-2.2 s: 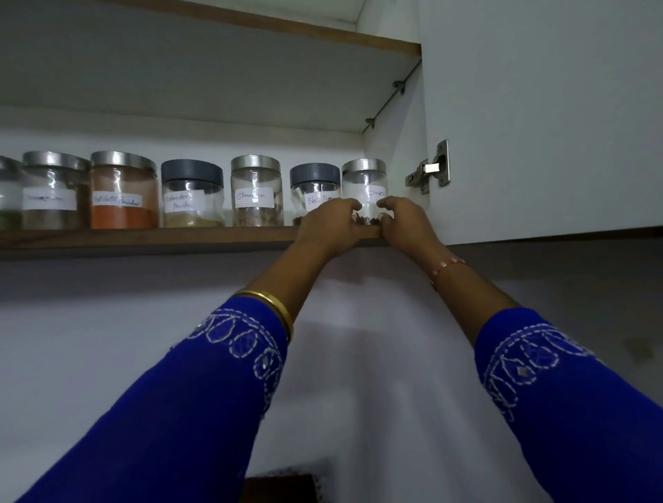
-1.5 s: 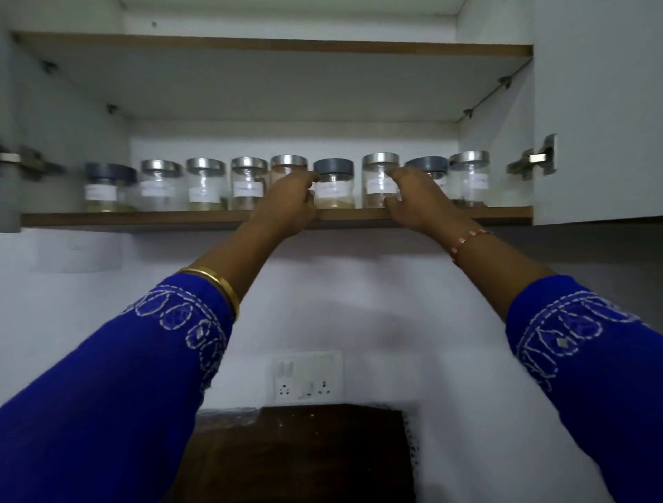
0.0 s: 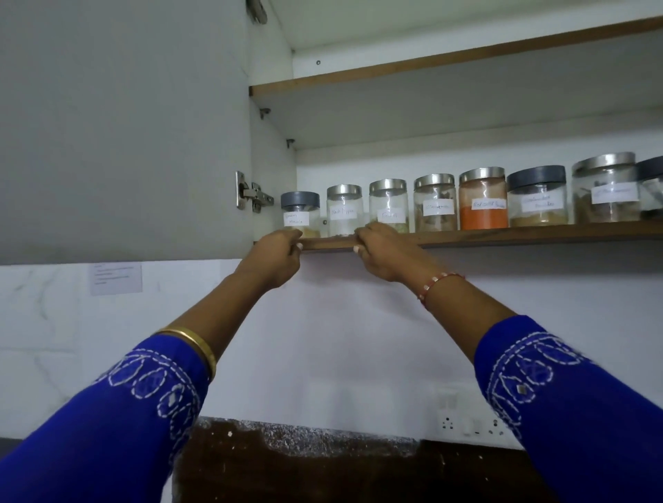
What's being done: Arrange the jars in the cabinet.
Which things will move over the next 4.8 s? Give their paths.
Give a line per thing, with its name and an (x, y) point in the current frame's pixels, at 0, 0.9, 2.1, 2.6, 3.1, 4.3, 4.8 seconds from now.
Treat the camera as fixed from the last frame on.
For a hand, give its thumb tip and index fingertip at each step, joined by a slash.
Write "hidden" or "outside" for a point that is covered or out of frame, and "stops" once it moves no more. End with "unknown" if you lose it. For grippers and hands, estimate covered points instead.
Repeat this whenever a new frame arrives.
steel-lidded jar of brown spice: (435, 203) (435, 203) (435, 203) (435, 203) (435, 203) (426, 205) (423, 208)
left hand: (295, 242)/(297, 239) (306, 233)/(303, 236) unknown
right hand: (357, 244)/(361, 239) (345, 224)/(348, 234) unknown

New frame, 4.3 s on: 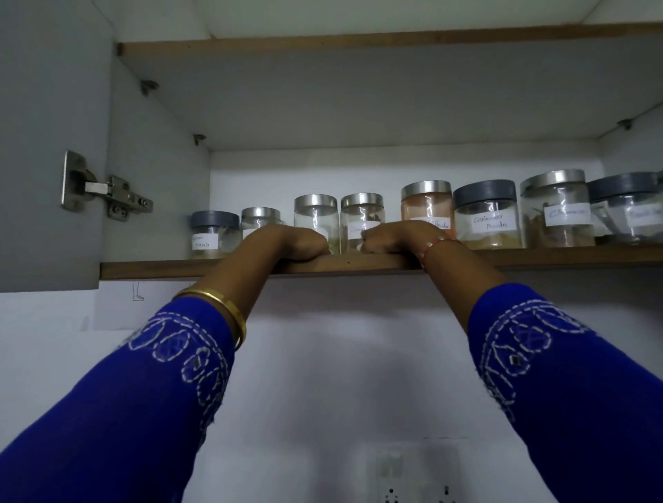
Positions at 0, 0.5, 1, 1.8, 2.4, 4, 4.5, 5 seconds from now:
red chilli powder jar: (428, 211) (428, 211) (428, 211) (428, 211) (428, 211) (411, 224) (406, 226) (405, 228)
grey-lidded coriander powder jar: (487, 215) (487, 215) (487, 215) (487, 215) (487, 215) (444, 229) stops

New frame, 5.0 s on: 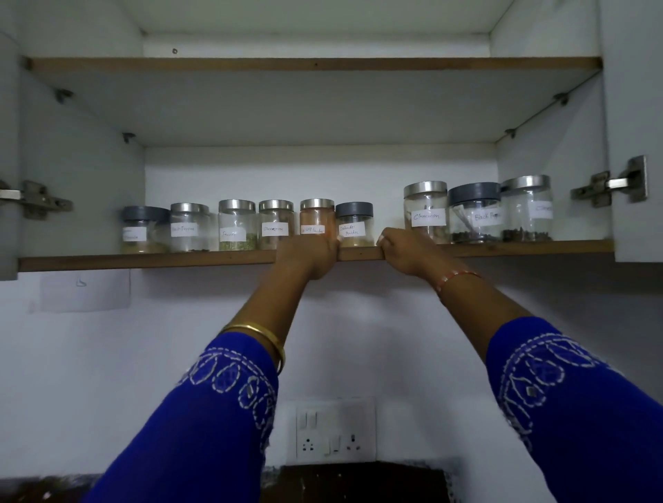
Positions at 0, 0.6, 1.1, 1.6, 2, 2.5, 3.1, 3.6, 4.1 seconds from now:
steel-lidded cinnamon stick jar: (426, 212) (426, 212) (426, 212) (428, 211) (423, 212) (413, 215) (410, 214) stops
grey-lidded black pepper jar: (476, 213) (476, 213) (476, 213) (473, 213) (457, 216) (448, 218) stops
left hand: (335, 235)/(322, 243) (354, 272)/(346, 244) (460, 255)/(441, 247) (471, 223)/(446, 230) (457, 231)/(448, 249) (446, 238)/(435, 248) (443, 227)/(427, 237) (468, 225)/(452, 247) (530, 232)/(523, 226)
right hand: (386, 242)/(387, 251) (452, 297)/(449, 257) (510, 258)/(502, 246) (472, 220)/(469, 231) (458, 231)/(459, 238) (455, 246)/(452, 244) (461, 235)/(461, 237) (505, 232)/(517, 256) (540, 230)/(530, 214)

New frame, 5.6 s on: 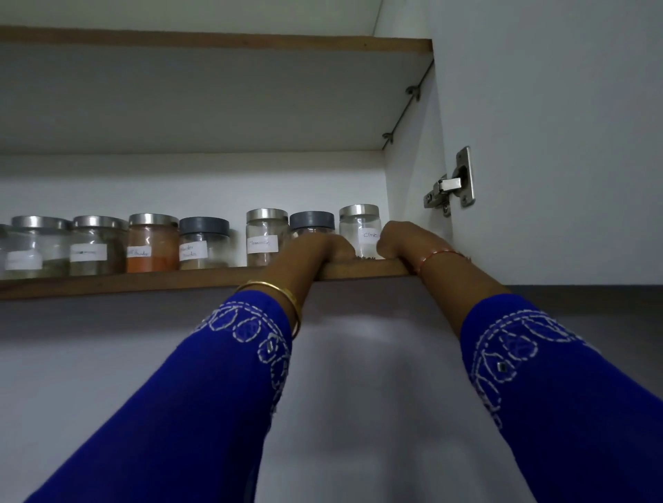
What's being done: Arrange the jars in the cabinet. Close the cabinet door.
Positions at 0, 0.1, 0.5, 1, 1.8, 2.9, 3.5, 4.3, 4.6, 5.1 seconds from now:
right hand: (384, 250)/(384, 251) (386, 243)/(385, 246) (391, 261)/(400, 262) (306, 309)/(329, 256) outside unknown

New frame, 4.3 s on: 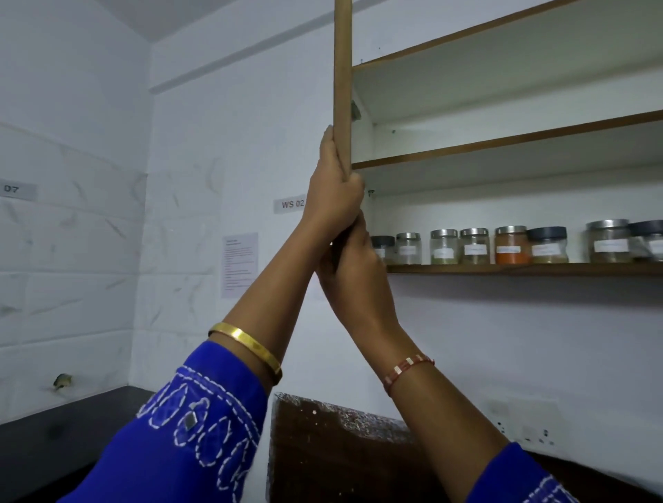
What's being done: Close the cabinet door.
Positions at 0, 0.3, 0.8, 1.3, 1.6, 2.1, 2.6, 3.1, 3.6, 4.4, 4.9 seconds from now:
wood-grain cabinet door: (343, 119) (391, 142) (430, 175) (421, 192) (416, 191) (409, 197) (415, 182) stops
left hand: (352, 174)/(333, 122) (457, 192)/(429, 137) (549, 224)/(516, 180) (525, 249)/(523, 218) (521, 255)/(522, 224) (508, 264)/(519, 231) (534, 272)/(532, 248) outside unknown
right hand: (325, 241)/(347, 199) (433, 245)/(445, 223) (536, 260)/(533, 251) (542, 263)/(548, 258) (540, 265)/(545, 262) (539, 267)/(542, 263) (566, 267)/(570, 258) outside unknown

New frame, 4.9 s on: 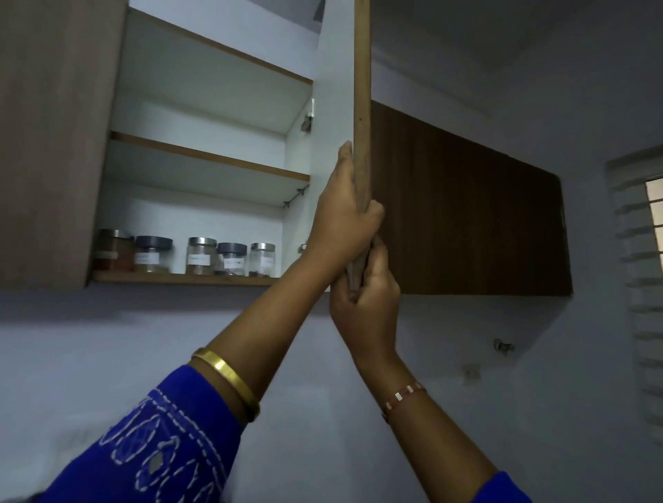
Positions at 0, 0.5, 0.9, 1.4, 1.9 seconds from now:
wood-grain cabinet door with white mark: (344, 145) (254, 153) (235, 169) (232, 173) (217, 186)
left hand: (374, 198)/(346, 136) (188, 200)/(175, 150) (117, 216)/(115, 183) (101, 256)/(96, 220) (97, 277)/(99, 240)
right hand: (337, 261)/(361, 224) (165, 274)/(199, 229) (114, 289)/(135, 244) (128, 303)/(125, 268) (129, 305)/(128, 274)

